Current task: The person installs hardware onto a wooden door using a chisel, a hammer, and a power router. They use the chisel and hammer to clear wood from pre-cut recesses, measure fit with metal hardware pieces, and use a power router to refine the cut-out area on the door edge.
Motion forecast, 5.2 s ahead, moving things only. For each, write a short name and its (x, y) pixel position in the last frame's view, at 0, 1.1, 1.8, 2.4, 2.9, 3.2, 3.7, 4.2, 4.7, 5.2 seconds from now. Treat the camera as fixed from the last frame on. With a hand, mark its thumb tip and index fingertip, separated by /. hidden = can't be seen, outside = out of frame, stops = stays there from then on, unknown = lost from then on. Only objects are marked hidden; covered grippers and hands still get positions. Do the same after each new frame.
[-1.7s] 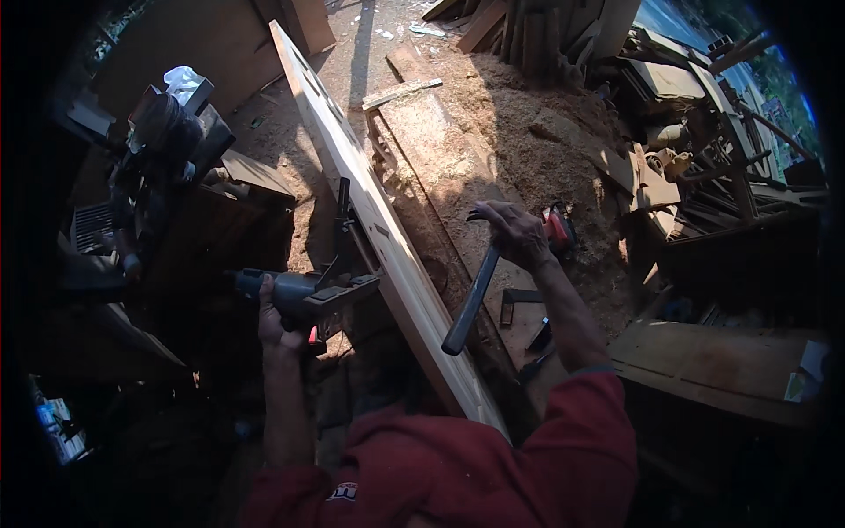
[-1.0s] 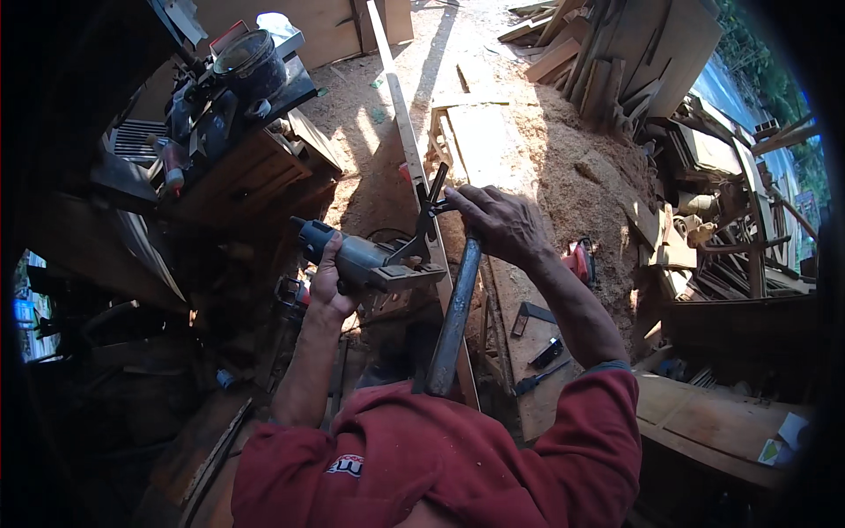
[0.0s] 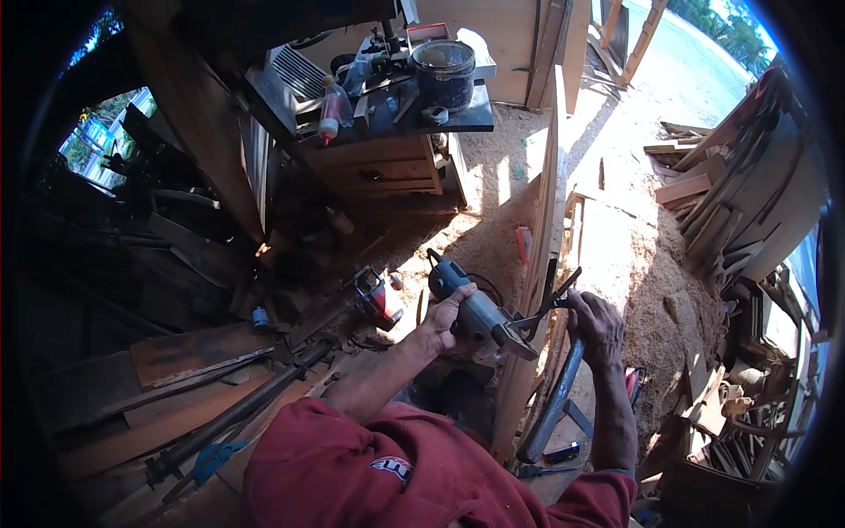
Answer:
blue-gray power router with edge guide: (473, 306) (471, 300) (470, 308) (441, 266) (503, 246) (568, 228) (626, 236) (607, 277) (617, 283) (607, 292)
dark claw hammer: (560, 385) (544, 398) (559, 405) (594, 360) (596, 366) (596, 366) (596, 366) (596, 366) (596, 366) hidden
left hand: (470, 285)/(481, 300) (471, 274)/(479, 287) (468, 284)/(473, 293) (445, 245)/(437, 235) (522, 252)/(497, 210) (591, 268)/(579, 237) (625, 280)/(611, 200) (603, 239)/(612, 233) (594, 234)/(590, 231) (559, 331)/(550, 339)
right hand: (573, 315)/(572, 293) (573, 328)/(579, 303) (568, 331)/(573, 312) (581, 383)/(589, 379) (621, 349)/(636, 345) (559, 303)/(600, 250) (579, 281)/(602, 254) (570, 310)/(601, 282) (574, 313)/(599, 289) (568, 315)/(592, 292)

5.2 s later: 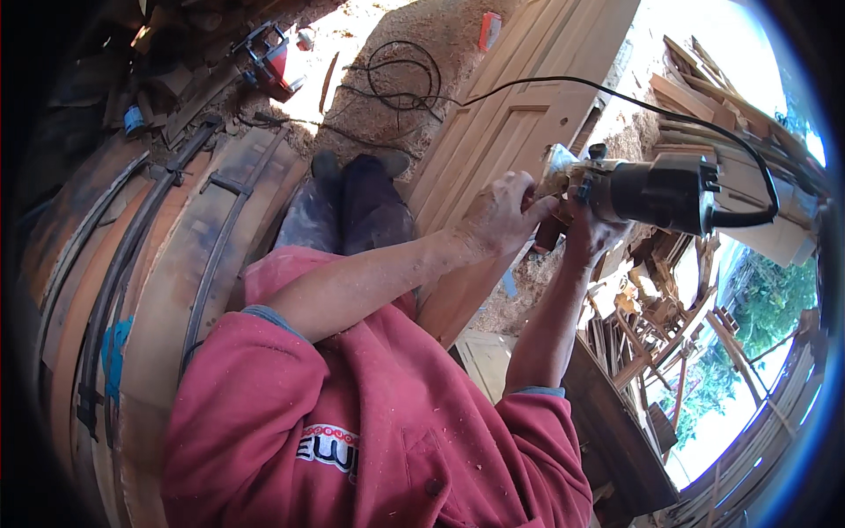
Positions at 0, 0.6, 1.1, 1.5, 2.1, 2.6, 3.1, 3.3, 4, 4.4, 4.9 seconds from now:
blue-gray power router with edge guide: (639, 193) (641, 209) (641, 218) (633, 219) (631, 221) (641, 203) (653, 181) (656, 170) (672, 138) (674, 133) (677, 128)
left hand: (554, 202)/(528, 196) (546, 205)/(532, 198) (541, 203)/(528, 198) (539, 201)/(525, 199) (539, 200)/(525, 195) (547, 184)/(531, 184) (560, 164)/(542, 168) (565, 156)/(547, 160) (583, 128)/(566, 133) (586, 122)/(570, 129) (590, 117)/(574, 123)
right hand: (573, 185)/(612, 171) (573, 196)/(613, 173) (571, 201)/(628, 182) (565, 201)/(610, 175) (560, 197)/(606, 173) (573, 182)/(614, 160) (590, 159)/(627, 144) (592, 153)/(627, 133) (617, 122)/(637, 109) (616, 114)/(650, 107) (628, 111)/(651, 102)

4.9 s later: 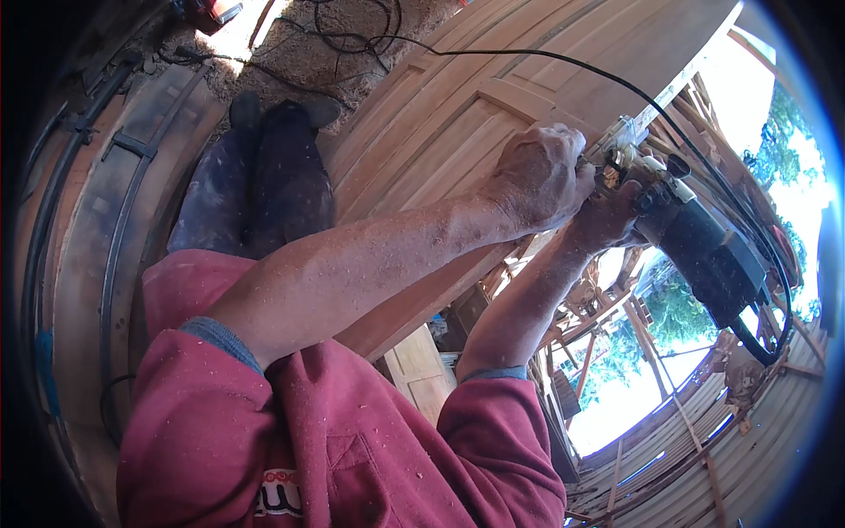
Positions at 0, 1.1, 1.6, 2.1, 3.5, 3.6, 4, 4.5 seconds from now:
blue-gray power router with edge guide: (685, 230) (680, 228) (670, 253) (645, 272) (590, 320) stops
left hand: (589, 167)/(563, 163) (584, 167)/(560, 163) (566, 184)/(541, 180) (543, 205)/(519, 199) (485, 255)/(469, 248) (484, 254)/(469, 248) (491, 257)/(475, 246) (490, 257)/(475, 246)
right hand: (638, 179)/(665, 171) (629, 173)/(664, 176) (608, 199)/(646, 184) (582, 221)/(630, 202) (525, 284)/(580, 245) (522, 285)/(581, 245) (536, 280)/(586, 241) (532, 279)/(584, 241)

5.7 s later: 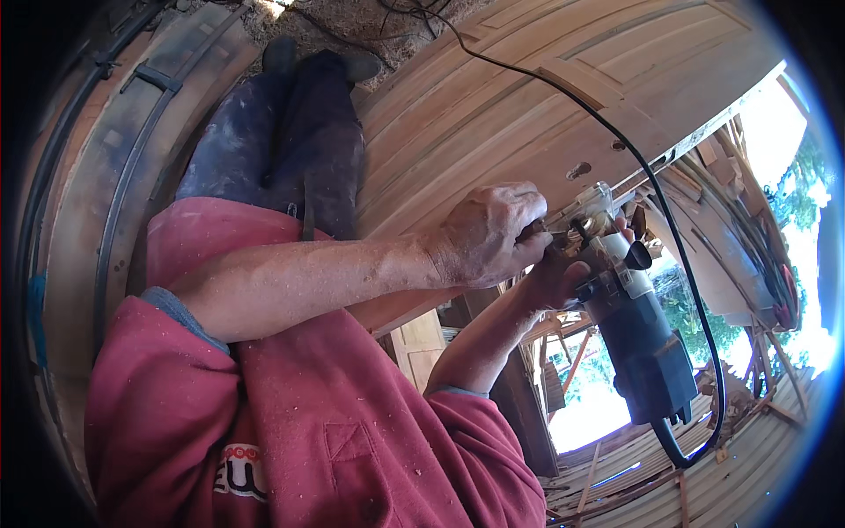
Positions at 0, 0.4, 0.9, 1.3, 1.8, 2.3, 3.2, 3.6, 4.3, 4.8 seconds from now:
blue-gray power router with edge guide: (630, 317) (631, 312) (633, 315) (655, 300) (682, 268) (698, 274) (666, 148) (624, 90) (643, 98) (646, 102)
left hand: (544, 235)/(527, 226) (543, 233)/(530, 222) (548, 236)/(532, 222) (558, 228)/(534, 217) (775, 319)/(782, 282) (756, 307)/(763, 288) (683, 134)/(711, 125) (655, 145)/(652, 131) (656, 163)/(656, 146) (621, 113)/(620, 114)
right hand: (582, 267)/(631, 239) (583, 262)/(635, 240) (583, 263)/(634, 241) (595, 240)/(642, 229) (614, 221)/(642, 211) (616, 222)/(641, 206) (642, 145)/(642, 155) (595, 87)/(596, 99) (620, 99)/(640, 116) (513, 162)/(523, 162)

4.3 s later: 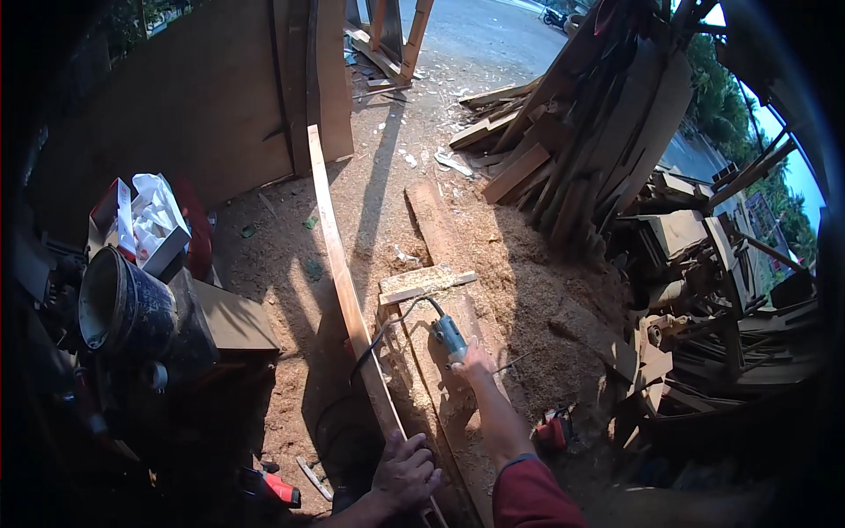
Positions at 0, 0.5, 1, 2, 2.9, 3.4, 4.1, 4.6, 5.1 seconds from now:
left hand: (440, 474)/(427, 473) (395, 508)/(400, 500) (379, 500)/(390, 492) outside outside outside outside outside (403, 513)/(408, 500)
right hand: (454, 367)/(473, 339) (474, 496)/(482, 482) (497, 526)/(499, 521) outside outside outside outside outside outside

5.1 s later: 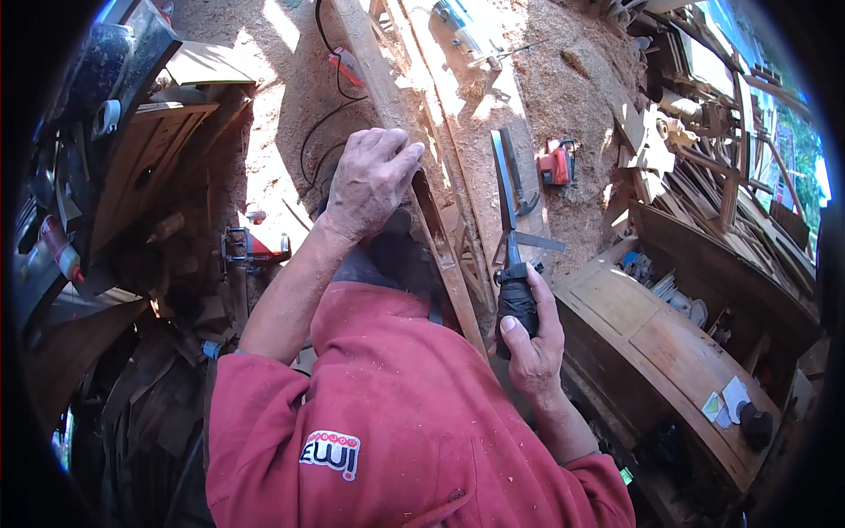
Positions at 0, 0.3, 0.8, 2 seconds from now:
chisel with black wrapped handle: (512, 253) (526, 260) (541, 272) (425, 201)
left hand: (410, 167)/(419, 140) (410, 171)/(409, 163) (427, 143)/(419, 126) (451, 179)/(467, 200)
right hand: (507, 324)/(518, 275) (521, 321)/(533, 275) (532, 324)/(553, 281) (369, 147)/(343, 93)

